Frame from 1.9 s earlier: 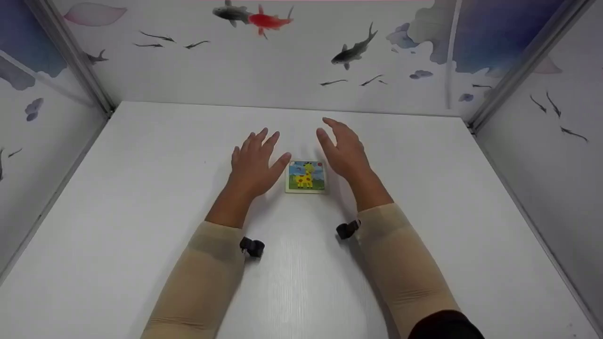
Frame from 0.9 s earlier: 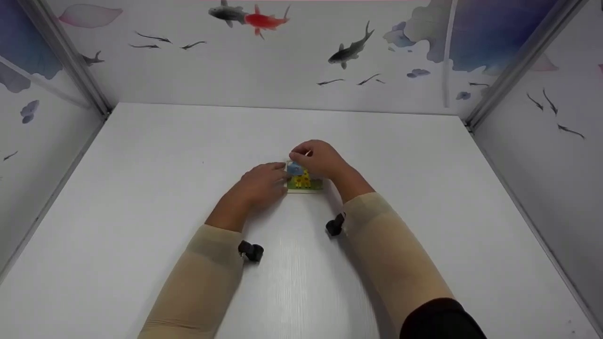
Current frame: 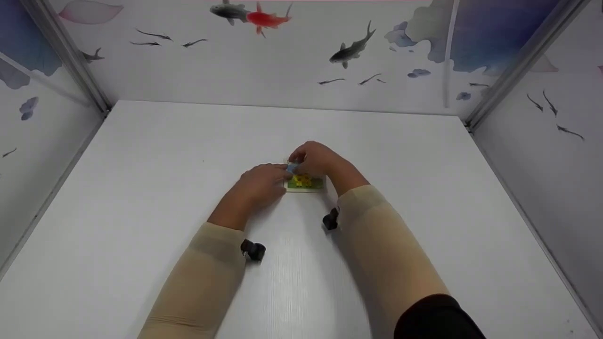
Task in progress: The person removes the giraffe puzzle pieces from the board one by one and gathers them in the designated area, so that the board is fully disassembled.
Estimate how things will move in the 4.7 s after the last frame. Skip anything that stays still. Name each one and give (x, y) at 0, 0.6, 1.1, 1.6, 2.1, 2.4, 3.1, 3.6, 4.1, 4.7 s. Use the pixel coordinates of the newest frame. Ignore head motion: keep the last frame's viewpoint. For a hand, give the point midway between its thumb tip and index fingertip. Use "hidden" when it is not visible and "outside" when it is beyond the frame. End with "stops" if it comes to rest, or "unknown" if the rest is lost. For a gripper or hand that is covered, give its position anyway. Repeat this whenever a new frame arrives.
blue and white sky corner puzzle piece: (293, 165) (294, 162) (311, 153) (335, 152) (342, 160) (342, 160) (341, 161) hidden hidden (343, 160)
right hand: (297, 168) (300, 163) (320, 150) (344, 148) (352, 154) (351, 154) (351, 151) (331, 152) (302, 156) (302, 170)

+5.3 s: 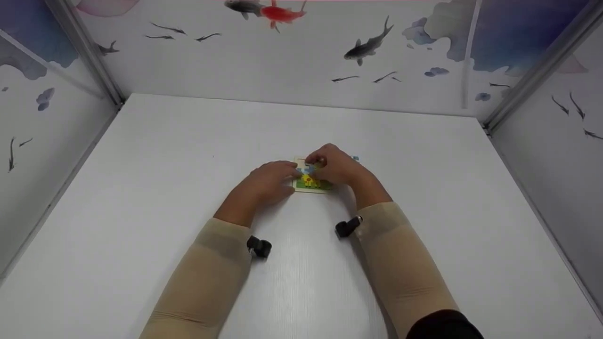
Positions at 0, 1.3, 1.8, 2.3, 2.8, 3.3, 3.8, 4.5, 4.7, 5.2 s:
giraffe head puzzle piece: (312, 166) (314, 163) (324, 153) (362, 151) (375, 160) stops
right hand: (313, 170) (319, 165) (331, 153) (371, 147) (387, 154) (387, 155) (365, 151) (331, 157) (328, 162) (328, 172)

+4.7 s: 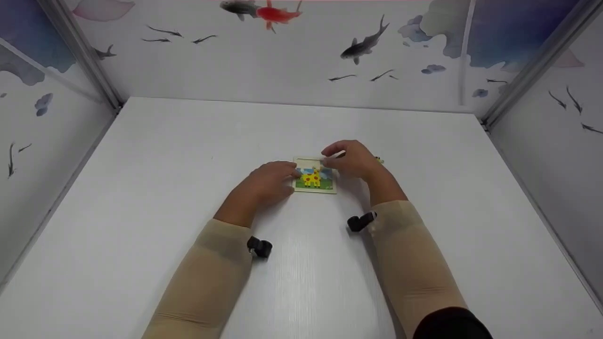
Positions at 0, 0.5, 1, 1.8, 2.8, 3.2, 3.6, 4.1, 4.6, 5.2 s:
blue corner puzzle piece with red dot: (326, 165) (325, 165) (325, 165) (324, 163) (373, 147) (392, 154) (396, 162) stops
right hand: (327, 161) (327, 171) (326, 174) (329, 162) (379, 145) (397, 150) (402, 158) (395, 152) (347, 150) (312, 162)

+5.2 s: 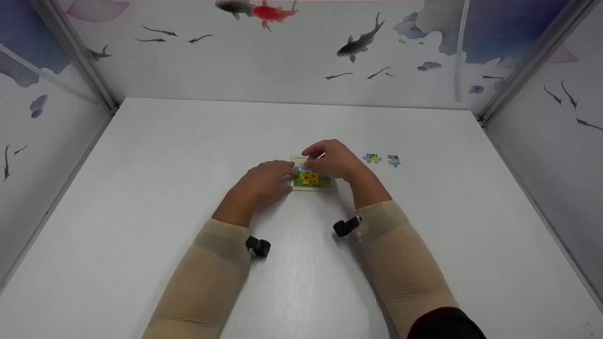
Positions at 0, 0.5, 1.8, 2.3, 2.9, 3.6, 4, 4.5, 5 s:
blue, green and yellow edge puzzle piece: (301, 172) (299, 172) (299, 172) (304, 167) (335, 161) (352, 173) stops
right hand: (309, 160) (309, 171) (309, 172) (315, 164) (345, 159) (360, 169) (361, 169) (343, 163) (318, 166)

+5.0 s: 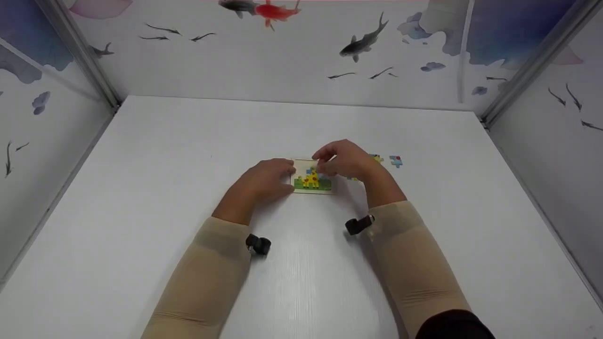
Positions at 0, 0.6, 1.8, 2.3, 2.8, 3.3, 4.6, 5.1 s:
yellow giraffe body puzzle piece: (313, 175) (313, 176) (312, 173) (317, 168) (355, 158) (374, 169) (377, 177) (377, 177)
right hand: (320, 166) (318, 175) (317, 174) (323, 166) (360, 159) (379, 169) (352, 170) (326, 175)

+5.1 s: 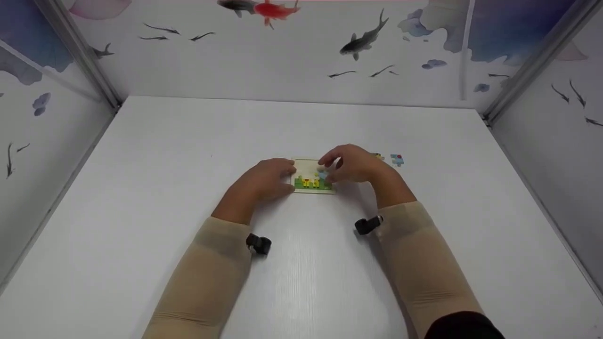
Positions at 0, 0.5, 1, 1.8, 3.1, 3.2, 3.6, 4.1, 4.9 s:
light blue edge puzzle piece: (323, 174) (323, 175) (323, 174) (325, 170) (398, 166) (399, 170) (400, 174) (399, 174) hidden
right hand: (326, 174) (327, 178) (328, 178) (329, 171) (400, 170) (401, 172) (402, 177) (403, 171) (334, 168)

